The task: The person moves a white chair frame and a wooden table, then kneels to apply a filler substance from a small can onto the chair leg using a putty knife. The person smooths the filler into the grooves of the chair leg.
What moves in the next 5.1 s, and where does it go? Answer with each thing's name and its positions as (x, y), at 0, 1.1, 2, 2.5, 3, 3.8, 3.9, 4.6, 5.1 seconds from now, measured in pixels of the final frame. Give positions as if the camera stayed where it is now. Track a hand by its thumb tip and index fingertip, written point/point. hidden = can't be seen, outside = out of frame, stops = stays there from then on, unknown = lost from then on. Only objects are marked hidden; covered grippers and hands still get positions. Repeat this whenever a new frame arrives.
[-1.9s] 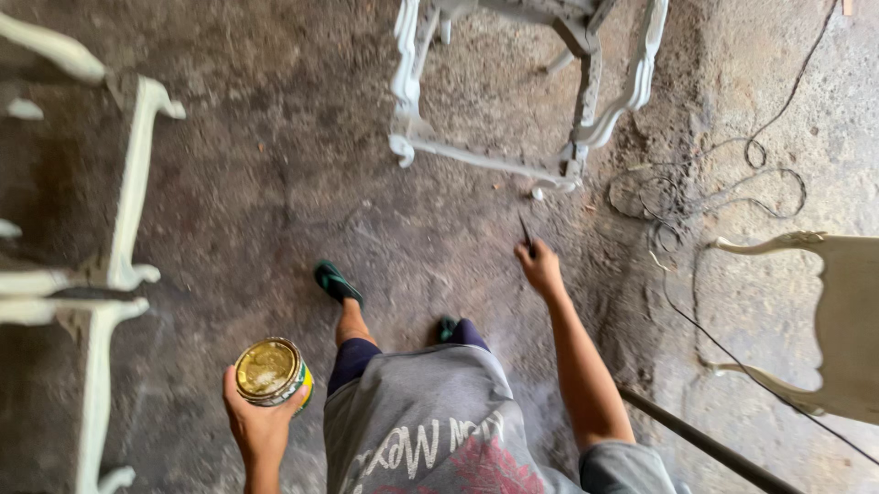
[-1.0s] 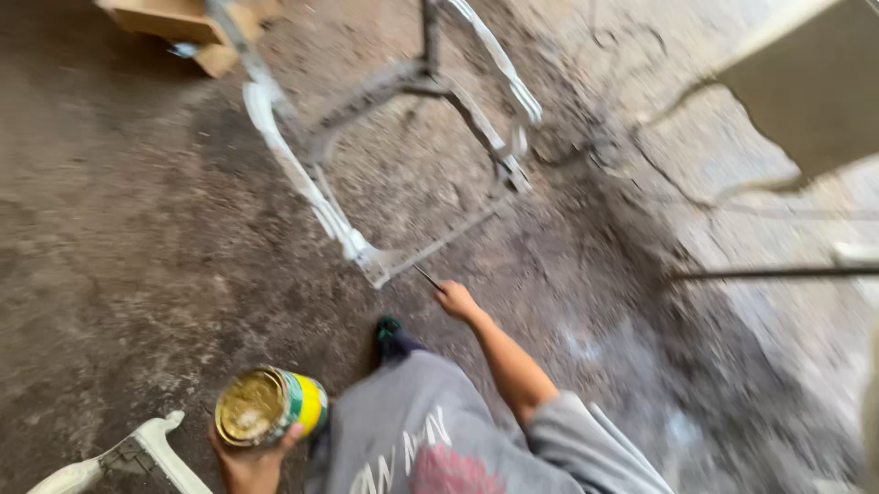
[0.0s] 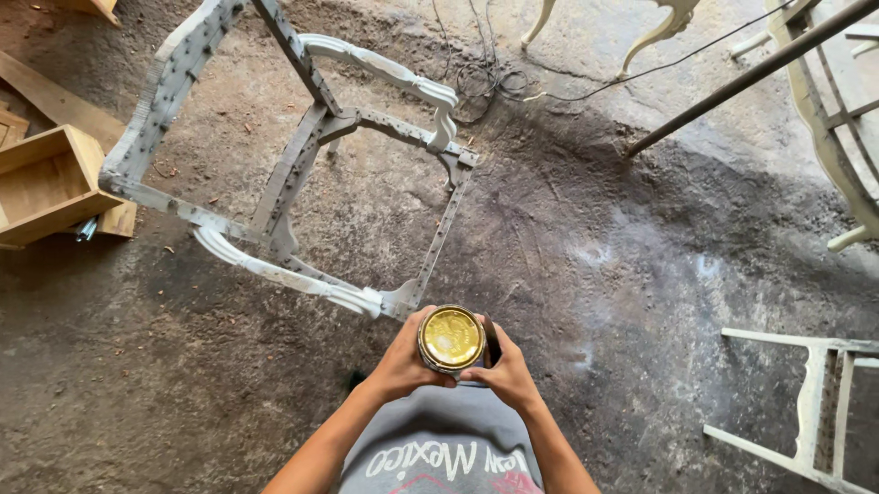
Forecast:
white armchair frame: (295, 158) (295, 158) (295, 158) (295, 158) (389, 192) (372, 183) (346, 153) outside outside
small yellow filler can: (452, 339) (602, 179) outside hidden hidden hidden hidden outside outside
dark-handled putty knife: (490, 343) hidden hidden hidden hidden hidden (480, 92) outside outside
left hand: (452, 385)/(434, 308) (428, 280)/(411, 262) (391, 305)/(371, 299) (394, 346)/(387, 355) (330, 348)/(345, 352) (278, 331)/(286, 337) (248, 327)/(267, 334) outside outside
right hand: (456, 376)/(473, 314) (593, 219)/(633, 164) outside (649, 64)/(634, 63) (527, 115)/(539, 129) (490, 131)/(501, 142) (471, 106)/(484, 117) outside outside

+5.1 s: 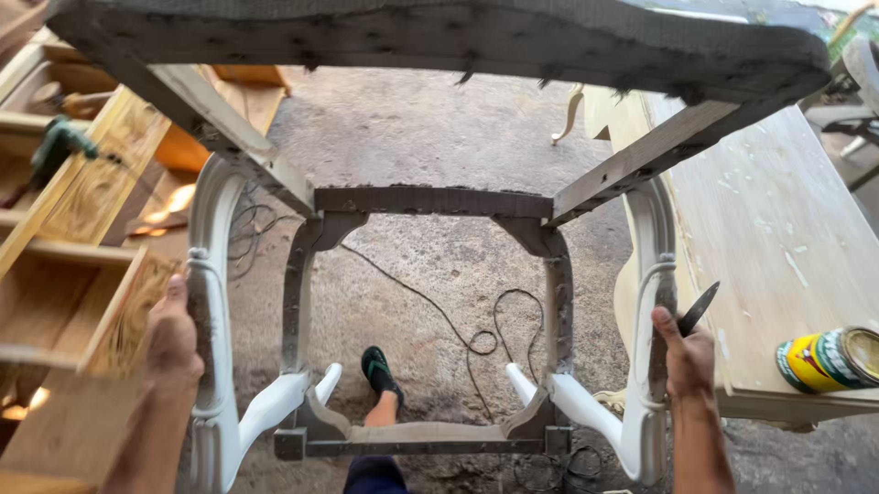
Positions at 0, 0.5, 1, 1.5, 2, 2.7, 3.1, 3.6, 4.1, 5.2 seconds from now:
white armchair frame: (433, 226) (504, 114) (528, 32) (541, 69) (550, 125) (566, 267) stops
dark-handled putty knife: (696, 310) (724, 285) (664, 209) hidden hidden (531, 228) (566, 199) (482, 160) (431, 109) (541, 50)
left hand: (174, 282)/(207, 288) (282, 144)/(301, 166) (359, 53)/(369, 64) (474, 56)/(464, 73) (510, 98)/(493, 110) (417, 117)/(408, 117) (417, 132)/(412, 135) (374, 127)/(365, 126) (345, 110)/(339, 114) outside/(479, 1)
right hand: (658, 317)/(651, 333) (689, 281)/(683, 287) (641, 200)/(639, 215) (565, 227)/(560, 243) (547, 241)/(534, 261) (529, 217)/(521, 222) (562, 189)/(552, 199) (474, 151)/(476, 161) (427, 106)/(429, 116) (540, 47)/(533, 48)

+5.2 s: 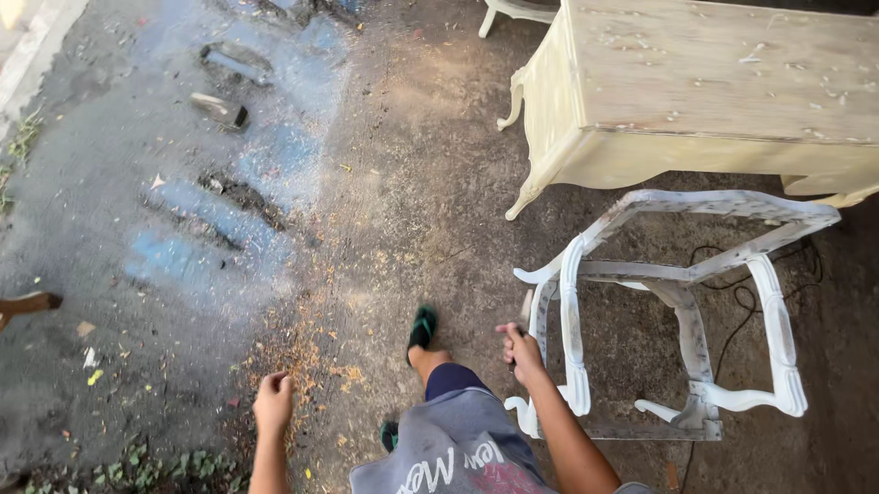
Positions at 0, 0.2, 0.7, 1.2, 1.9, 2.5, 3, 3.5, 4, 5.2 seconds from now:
dark-handled putty knife: (522, 322) (508, 301) (604, 193) (587, 186) (594, 222) (598, 211) (567, 206) (553, 210) (543, 240) (774, 370)
left hand: (289, 368)/(285, 364) (335, 309)/(336, 314) (382, 128)/(379, 134) (507, 44)/(502, 51) (604, 105)/(602, 122) (609, 103)/(603, 115) (622, 84)/(615, 90) (631, 67)/(617, 83) (640, 109)/(635, 103) (783, 366)/(775, 375)
right hand: (508, 316)/(495, 324) (519, 280)/(504, 280) (597, 178)/(590, 172) (611, 182)/(605, 180) (608, 218)/(611, 215) (611, 210)/(615, 214) (578, 203)/(581, 203) (563, 206)/(560, 206) (552, 236)/(548, 233) (770, 359)/(748, 349)

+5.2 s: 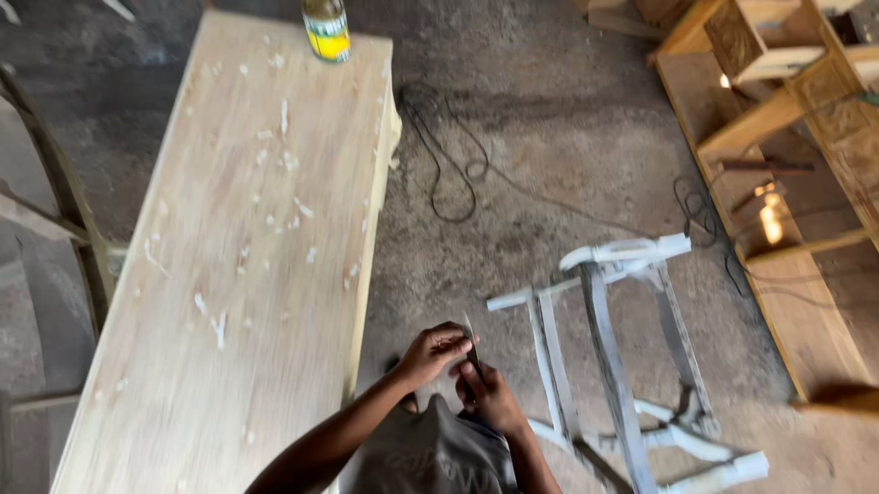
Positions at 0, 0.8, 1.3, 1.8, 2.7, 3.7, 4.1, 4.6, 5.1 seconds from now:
cream wooden table: (240, 261) (240, 261) (240, 261) (240, 261) (162, 242) (201, 207) (293, 223) (288, 204) (140, 418)
small yellow filler can: (327, 30) (327, 30) (327, 30) (327, 30) (327, 30) (327, 30) (327, 30) (327, 30) outside
dark-handled putty knife: (472, 350) (439, 118) (453, 69) (443, 14) outside hidden hidden (214, 14) outside
left hand: (467, 346)/(475, 342) (418, 102)/(427, 107) (420, 47)/(423, 59) (356, 34)/(359, 44) (313, 132)/(318, 128) (314, 59)/(306, 69) (358, 69)/(352, 72) (371, 68)/(364, 67) (322, 22)/(324, 31)
right hand: (464, 365)/(454, 379) (452, 124)/(449, 146) (449, 70)/(448, 84) (431, 24)/(424, 34) (250, 6)/(250, 21) (249, 37)/(253, 50) (217, 51)/(228, 62) (223, 17)/(225, 29) outside

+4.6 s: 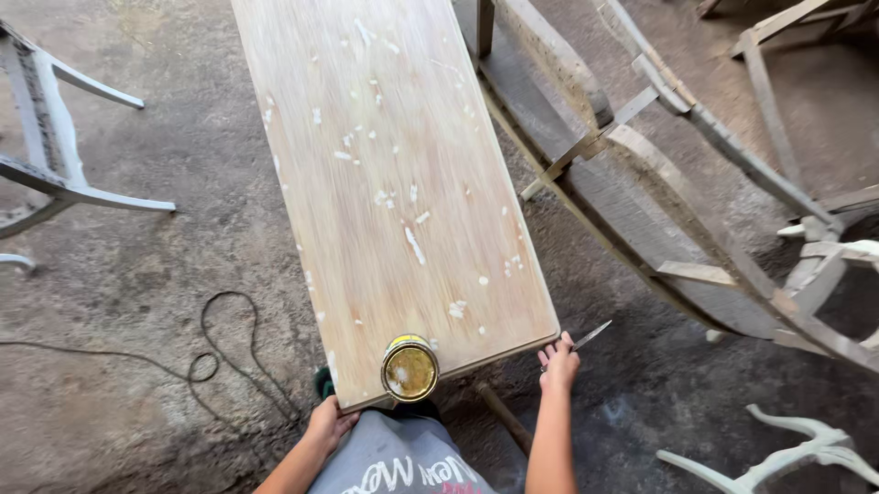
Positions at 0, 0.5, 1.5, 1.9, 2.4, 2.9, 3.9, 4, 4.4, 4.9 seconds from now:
cream wooden table: (391, 178) (491, 84) stops
small yellow filler can: (409, 368) (514, 432) (442, 410) (406, 340) (335, 249) outside outside outside (102, 53) (175, 117)
dark-handled putty knife: (586, 339) (538, 453) (434, 417) (383, 390) (312, 210) outside outside outside outside (124, 9)
left hand: (342, 392)/(357, 391) (426, 405)/(428, 406) outside (414, 424)/(336, 347) (323, 296)/(243, 236) outside outside outside (73, 8)/(46, 54) (162, 94)/(145, 128)
right hand: (572, 339)/(565, 333) (519, 484)/(556, 444) (437, 461)/(453, 387) (403, 435)/(354, 335) (311, 257)/(278, 176) outside outside outside outside (124, 12)/(127, 15)

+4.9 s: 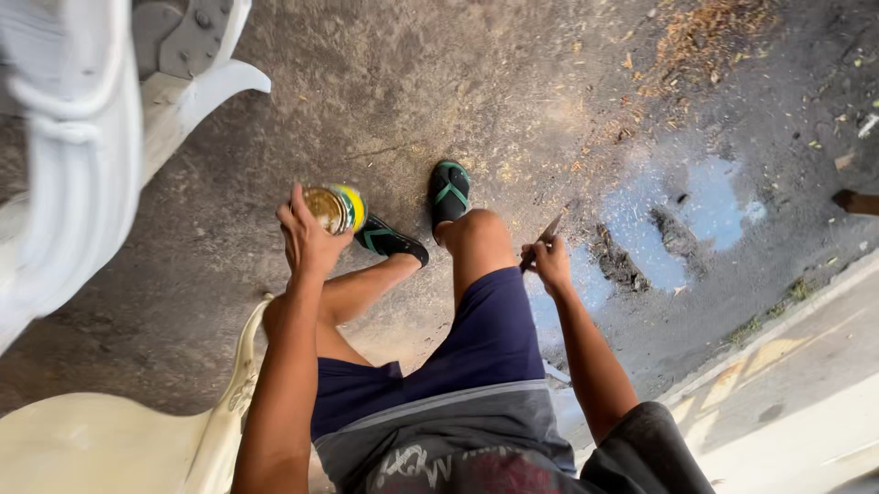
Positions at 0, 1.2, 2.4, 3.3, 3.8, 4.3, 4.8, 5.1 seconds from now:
small yellow filler can: (334, 210) (356, 183) (345, 165) (347, 171) (353, 167) (351, 168) (356, 163) (360, 160)
dark-handled putty knife: (543, 242) (566, 200) (580, 191) (578, 207) (581, 198) (573, 198) (575, 203) (567, 201)
left hand: (349, 230)/(293, 181) (373, 204)/(338, 153) (380, 186)/(328, 126) (377, 188)/(329, 131) (378, 187)/(331, 130) (381, 187)/(334, 128) stops
right hand: (538, 240)/(537, 237) (547, 198)/(555, 193) (556, 201)/(573, 195) (555, 208)/(563, 199) (556, 203)/(564, 195) (546, 202)/(551, 193) (553, 202)/(557, 195) (532, 205)/(528, 196)

